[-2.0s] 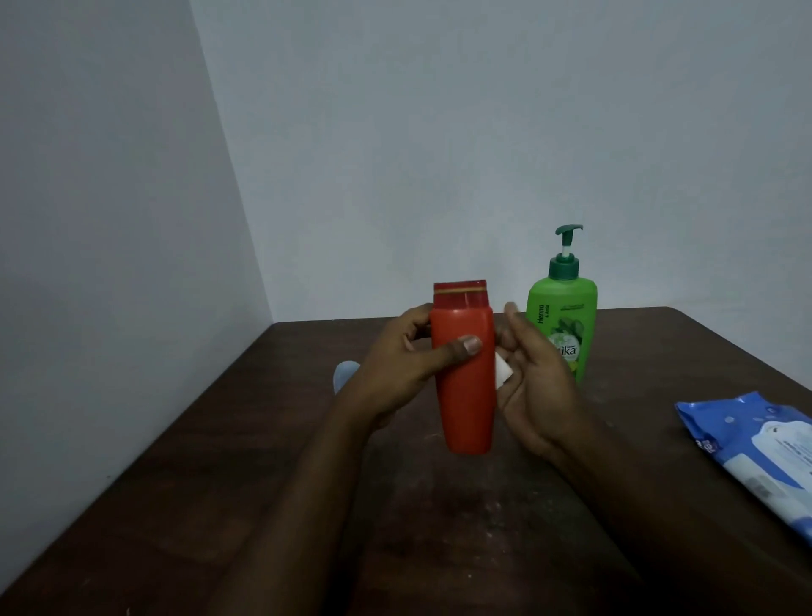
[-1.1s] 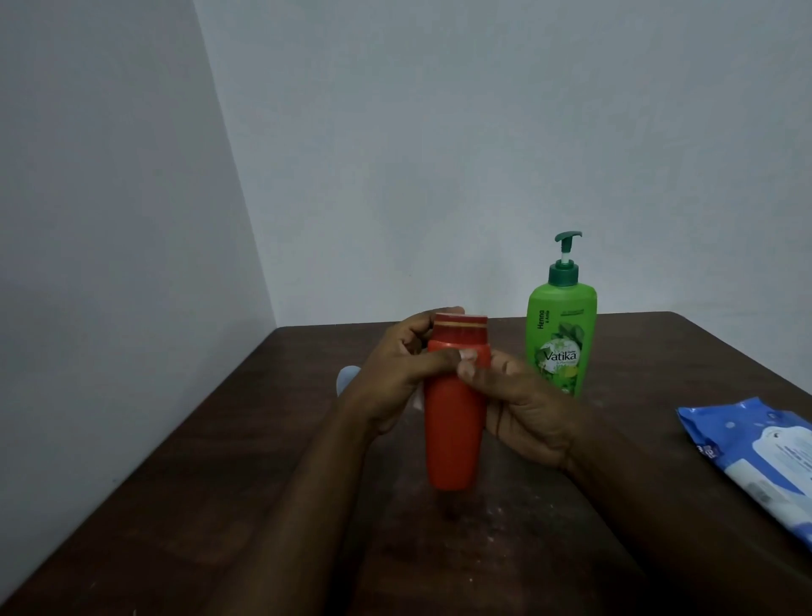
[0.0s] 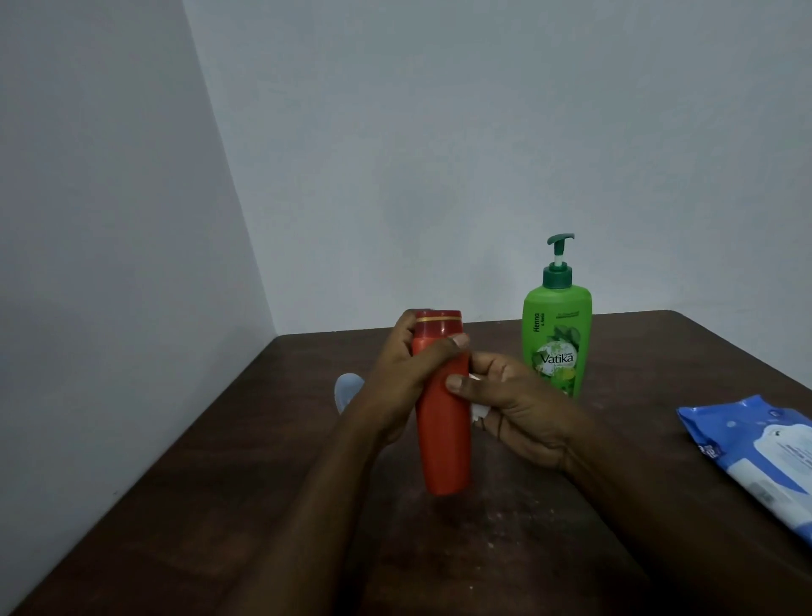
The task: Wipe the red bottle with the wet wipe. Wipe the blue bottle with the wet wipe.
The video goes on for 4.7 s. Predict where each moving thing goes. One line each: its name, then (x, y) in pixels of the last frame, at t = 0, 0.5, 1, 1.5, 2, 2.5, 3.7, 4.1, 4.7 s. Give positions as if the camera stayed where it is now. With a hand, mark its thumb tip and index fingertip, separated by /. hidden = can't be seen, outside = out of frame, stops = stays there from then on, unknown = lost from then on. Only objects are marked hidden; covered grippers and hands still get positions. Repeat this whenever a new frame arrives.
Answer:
red shampoo bottle: (443, 403) (440, 389) (403, 359) (416, 363) (449, 343) (429, 341) (430, 367) (428, 374) (428, 374)
small pale blue bottle: (348, 395) (348, 395) (348, 395) (348, 395) (348, 395) (348, 395) (348, 395) (348, 395) (354, 410)
white wet wipe: (480, 405) (470, 393) (439, 405) (439, 377) (481, 369) (455, 431) (486, 494) (466, 474) (453, 415)
left hand: (459, 338)/(452, 321) (434, 326)/(422, 304) (384, 299)/(361, 305) (370, 298)/(378, 289) (433, 306)/(438, 305) (416, 321)/(413, 300) (416, 349)/(411, 330) (228, 284)/(228, 272) (399, 448)/(327, 375)
right hand: (447, 382)/(429, 365) (459, 364)/(439, 356) (424, 400)/(410, 338) (436, 378)/(419, 349) (413, 403)/(457, 346) (442, 424)/(446, 415) (456, 485)/(460, 489) (443, 464)/(445, 468) (451, 406)/(442, 404)

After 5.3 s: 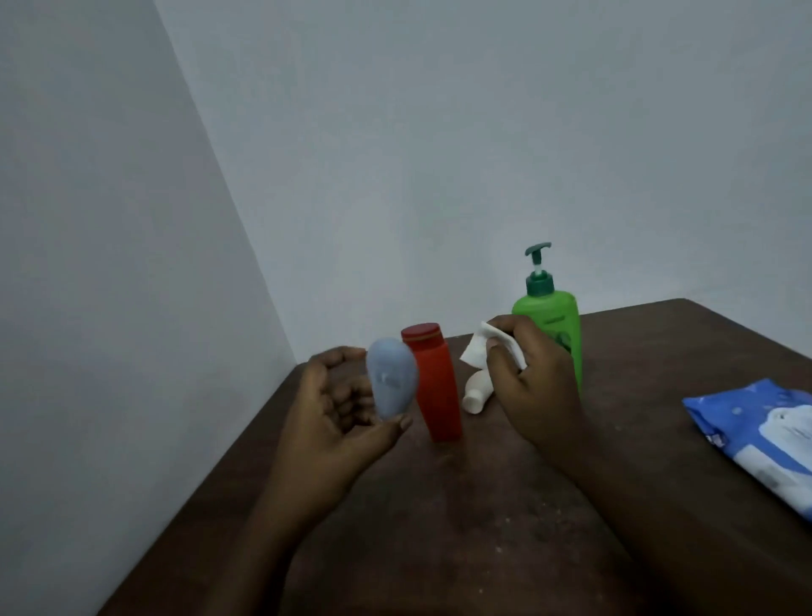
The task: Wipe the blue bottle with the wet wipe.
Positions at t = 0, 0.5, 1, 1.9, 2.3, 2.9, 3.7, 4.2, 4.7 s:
small pale blue bottle: (392, 378) (428, 382) (400, 386) (394, 375) (414, 388) (416, 395) (407, 383) (401, 365) (411, 386)
white wet wipe: (492, 347) (488, 342) (420, 359) (423, 361) (449, 371) (457, 379) (441, 366) (452, 367) (468, 406)
left hand: (404, 426)/(371, 363) (407, 345)/(420, 337) (397, 345)/(409, 334) (387, 347)/(390, 331) (406, 356)/(401, 347) (400, 349)/(386, 342) (405, 350)/(388, 351) (379, 339)/(364, 344) (405, 351)/(391, 356)
right hand: (498, 342)/(487, 332) (495, 332)/(490, 320) (438, 378)/(424, 357) (438, 381)/(423, 352) (446, 366)/(440, 348) (450, 361)/(440, 400) (437, 374)/(431, 342) (447, 368)/(447, 353) (444, 365)/(461, 392)

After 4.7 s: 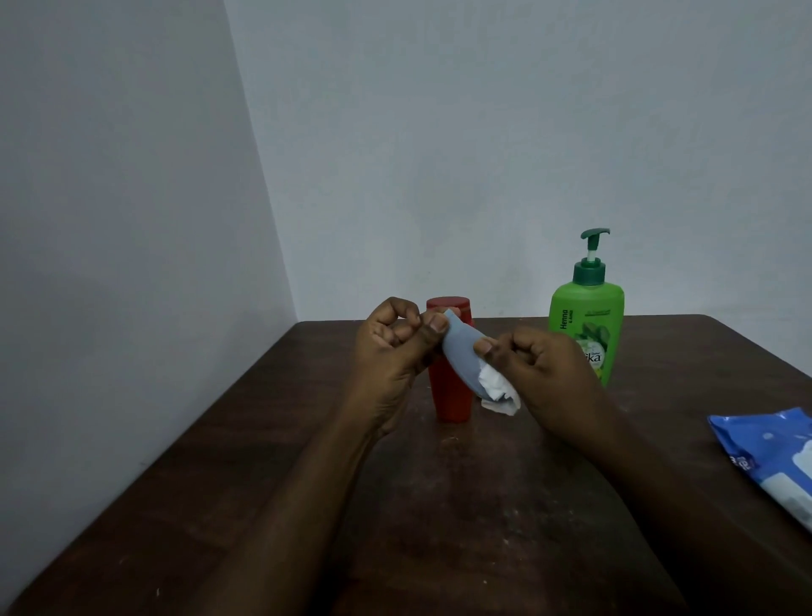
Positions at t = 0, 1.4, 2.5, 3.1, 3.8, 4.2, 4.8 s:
small pale blue bottle: (468, 356) (511, 325) (507, 319) (493, 303) (488, 327) (495, 324) (495, 321)
white wet wipe: (499, 389) (540, 323) (534, 319) (503, 341) (522, 326) (529, 307) (516, 315)
left hand: (439, 320)/(421, 322) (498, 366)/(488, 322) (490, 363)/(483, 326) (477, 348)/(471, 313) (465, 342)/(496, 359) (471, 330)/(495, 346) (467, 326)/(489, 336)
right hand: (479, 341)/(491, 373) (551, 301)/(522, 313) (543, 304)/(529, 300) (498, 331)/(484, 336) (512, 319)/(504, 309) (538, 317)/(528, 287) (545, 318)/(528, 291)

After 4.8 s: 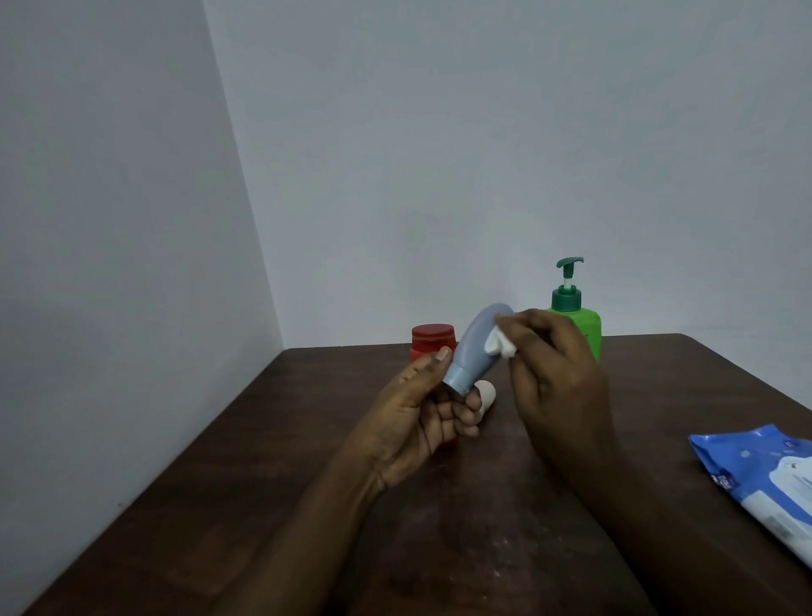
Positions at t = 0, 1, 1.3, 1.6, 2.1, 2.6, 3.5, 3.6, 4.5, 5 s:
small pale blue bottle: (478, 348) (474, 341) (473, 349) (484, 353) (483, 336) (472, 327) (466, 330) (482, 344) (472, 337) (474, 345)
white wet wipe: (499, 342) (449, 376) (479, 353) (507, 341) (498, 340) (466, 365) (459, 379) (481, 355) (469, 376) (487, 357)
left hand: (451, 354)/(474, 363) (446, 346)/(472, 365) (449, 355)/(474, 372) (462, 363)/(469, 370) (456, 362)/(469, 350) (444, 358)/(472, 352) (450, 363)/(468, 351) (466, 373)/(481, 360) (439, 356)/(466, 346) (469, 366)/(463, 342)
right hand: (526, 345)/(509, 318) (470, 381)/(450, 369) (504, 357)/(484, 342) (526, 346)/(513, 332) (515, 347)/(508, 329) (483, 367)/(467, 355) (473, 375)/(461, 364) (497, 355)/(485, 344) (480, 368)/(467, 361) (497, 363)/(482, 347)

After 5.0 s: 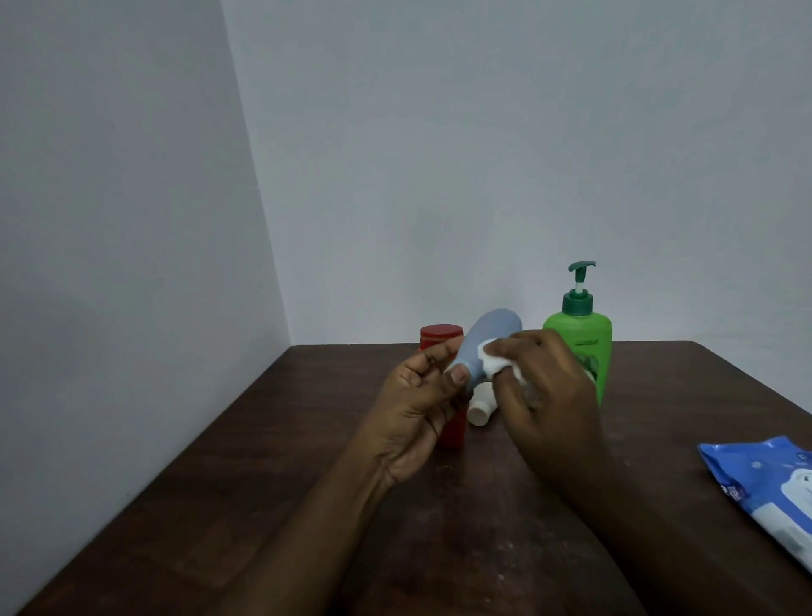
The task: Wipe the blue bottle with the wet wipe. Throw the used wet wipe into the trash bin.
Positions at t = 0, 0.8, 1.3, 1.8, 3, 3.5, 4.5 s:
small pale blue bottle: (483, 347) (488, 349) (495, 359) (449, 370) (369, 407) (371, 411) (372, 414)
white wet wipe: (496, 359) (480, 367) (533, 336) (476, 366) (490, 364) (491, 368) (475, 374)
left hand: (478, 368)/(472, 344) (482, 398)/(471, 357) (482, 395)/(475, 360) (488, 416)/(477, 359) (412, 435)/(364, 390) (386, 443)/(349, 372) (348, 366)/(321, 345)
right hand: (506, 366)/(492, 349) (499, 373)/(479, 354) (547, 346)/(534, 322) (501, 371)/(480, 357) (506, 367)/(489, 358) (510, 366)/(493, 361) (485, 371)/(473, 359)

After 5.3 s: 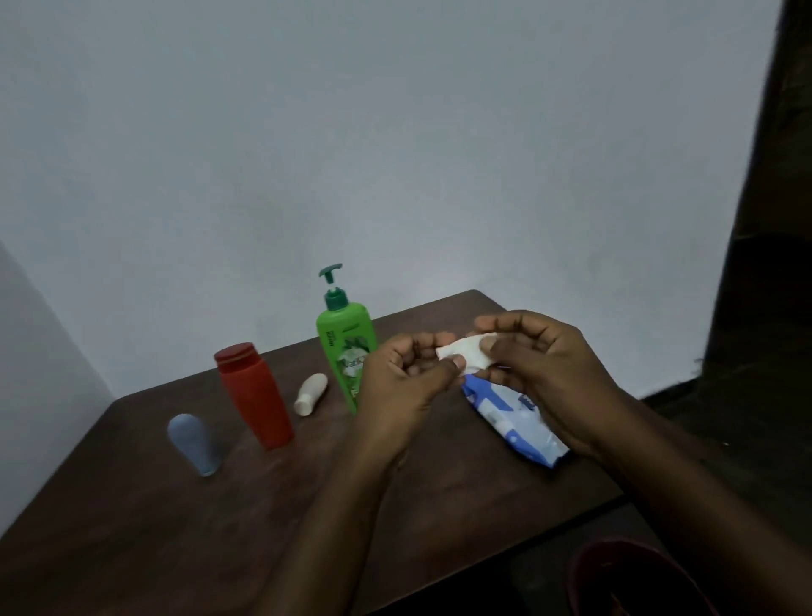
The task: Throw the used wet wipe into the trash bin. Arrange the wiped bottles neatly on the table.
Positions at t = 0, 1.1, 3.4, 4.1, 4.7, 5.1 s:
red shampoo bottle: (255, 396) (255, 396) (255, 396) (258, 393) (234, 405) (232, 402)
small pale blue bottle: (194, 445) hidden hidden (190, 443) (164, 457) (164, 455)
white wet wipe: (467, 352) (806, 469) hidden hidden hidden hidden
left hand: (455, 364)/(449, 342) (793, 467)/(797, 456) unknown
right hand: (491, 345)/(480, 329) outside unknown

